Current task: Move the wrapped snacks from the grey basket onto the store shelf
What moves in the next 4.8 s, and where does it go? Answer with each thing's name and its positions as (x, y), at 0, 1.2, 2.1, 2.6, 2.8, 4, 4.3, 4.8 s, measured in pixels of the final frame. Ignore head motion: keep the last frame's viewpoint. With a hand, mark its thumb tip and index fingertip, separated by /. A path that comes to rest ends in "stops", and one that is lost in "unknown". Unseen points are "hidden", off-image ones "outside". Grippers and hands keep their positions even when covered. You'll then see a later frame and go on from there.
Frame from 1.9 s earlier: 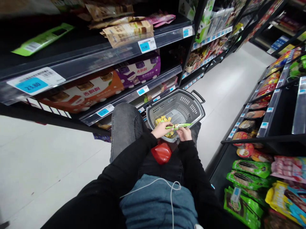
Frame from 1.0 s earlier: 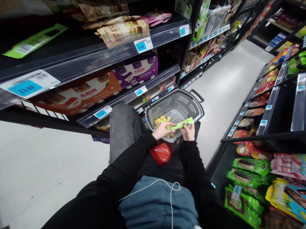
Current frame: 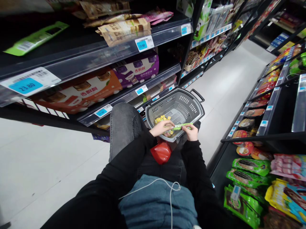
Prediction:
green snack packet: (177, 128) (176, 130) (180, 122) (180, 122) (177, 126) (177, 134) (176, 132) (180, 131)
left hand: (174, 129)/(175, 126) (173, 137)/(176, 133) (170, 124)/(172, 119) (166, 121)/(169, 120) (167, 130)/(170, 123) (179, 141)/(176, 137) (178, 139)/(171, 135) (177, 142)/(175, 138)
right hand: (182, 126)/(184, 127) (187, 125)/(189, 123) (194, 123)/(196, 120) (196, 124)/(195, 122) (194, 124)/(194, 123) (182, 124)/(183, 123) (180, 124)/(181, 124) (185, 123)/(187, 123)

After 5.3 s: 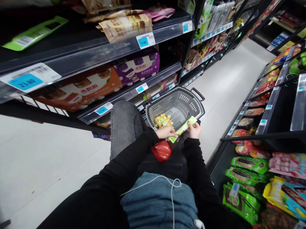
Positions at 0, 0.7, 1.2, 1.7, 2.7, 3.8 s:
green snack packet: (182, 129) (186, 124) (181, 120) (179, 122) (174, 133) (180, 135)
left hand: (179, 137)/(173, 138) (177, 129)/(173, 130) (168, 114)/(169, 117) (170, 122)/(170, 116) (177, 137)/(172, 135) (169, 149)/(177, 141)
right hand: (188, 121)/(190, 123) (196, 122)/(199, 122) (193, 122)/(195, 123) (193, 126)/(193, 125) (183, 124)/(185, 121) (191, 122)/(189, 126)

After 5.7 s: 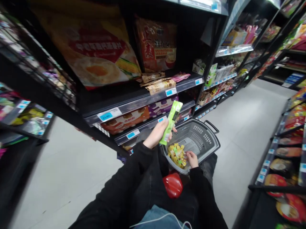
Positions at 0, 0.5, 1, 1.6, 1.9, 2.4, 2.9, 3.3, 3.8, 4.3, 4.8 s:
green snack packet: (171, 122) (189, 155) (188, 157) (185, 160) (193, 159) (198, 152) (193, 152) (192, 150) (191, 149) (189, 147) (193, 149)
left hand: (170, 120)/(173, 122) (192, 155)/(190, 158) (194, 158)/(191, 159) (193, 157)/(185, 158) (194, 166)/(192, 162) (192, 158)/(192, 151) (188, 154)/(189, 151) (186, 152)/(187, 151) (186, 149)/(184, 147) (183, 146)/(181, 146) (184, 149)/(181, 145)
right hand: (187, 150)/(187, 152) (202, 149)/(198, 151) (196, 148)/(199, 150) (193, 149)/(193, 152) (205, 148)/(205, 151) (212, 150)/(214, 150) (207, 154)/(206, 150) (203, 154)/(203, 155) (204, 151)/(204, 154) (201, 151)/(201, 154) (200, 152)/(205, 150)

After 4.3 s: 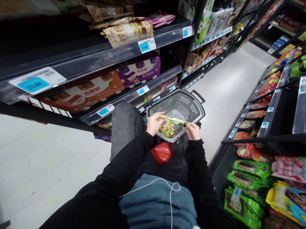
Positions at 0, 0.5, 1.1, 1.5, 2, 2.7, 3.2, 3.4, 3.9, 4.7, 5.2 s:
green snack packet: (174, 120) (177, 121) (177, 131) (178, 127) (179, 130) (184, 127) (179, 122) (180, 124) (174, 135) (185, 132) (180, 124)
left hand: (167, 119)/(165, 120) (168, 122)/(165, 118) (173, 142)/(176, 139) (178, 139)/(178, 134) (178, 142)/(178, 137) (177, 135)/(179, 126) (171, 122)/(170, 119) (172, 122)/(170, 121) (179, 135)/(171, 135) (175, 147)/(182, 138) (179, 134)/(176, 130)
right hand: (186, 123)/(186, 125) (185, 124)/(190, 121) (188, 123)/(190, 119) (178, 126)/(184, 121) (188, 121)/(186, 123) (198, 123)/(197, 126) (193, 124)/(196, 121) (193, 124)/(196, 123) (182, 124)/(183, 121) (197, 121)/(196, 119) (183, 125)/(183, 122)

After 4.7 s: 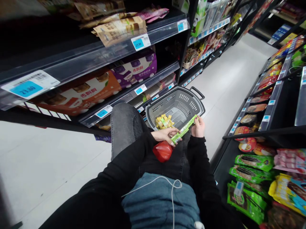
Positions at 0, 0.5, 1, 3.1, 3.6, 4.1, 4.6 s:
green snack packet: (185, 129) (180, 122) (184, 126) hidden hidden hidden hidden
beige and brown snack packet: (122, 32) (122, 32) (122, 32) (112, 37) (162, 118) (167, 116) (166, 117)
left hand: (174, 145)/(181, 136) (179, 132)/(176, 128) (177, 139)/(175, 134) (86, 7)/(83, 12) (154, 103)/(153, 99) (167, 112)/(167, 109) (166, 111)/(167, 110)
right hand: (196, 118)/(196, 116) (182, 123)/(182, 119) (188, 119)/(187, 120) (168, 121)/(167, 124) (166, 129)/(160, 125) (166, 124)/(167, 120) (166, 123)/(170, 116)

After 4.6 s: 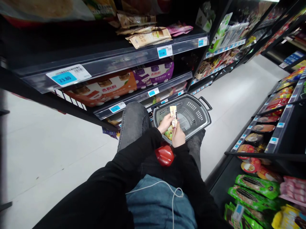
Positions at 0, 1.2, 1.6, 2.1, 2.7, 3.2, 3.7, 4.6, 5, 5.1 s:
beige and brown snack packet: (174, 122) (167, 117) (166, 119) (163, 120) (172, 122) (168, 123) (165, 122) (176, 116) stops
left hand: (176, 116)/(177, 115) (167, 107)/(168, 110) (166, 106)/(167, 109) (160, 102)/(162, 107) (174, 115)/(173, 114) (168, 107)/(169, 108) (156, 100)/(161, 107) (169, 109)/(173, 109) stops
right hand: (174, 128)/(178, 122) (170, 131)/(170, 127) (166, 132)/(168, 132) (166, 132)/(168, 134) (174, 129)/(173, 129) (167, 133)/(170, 132) (173, 130)/(168, 130) (182, 124)/(183, 121) unknown

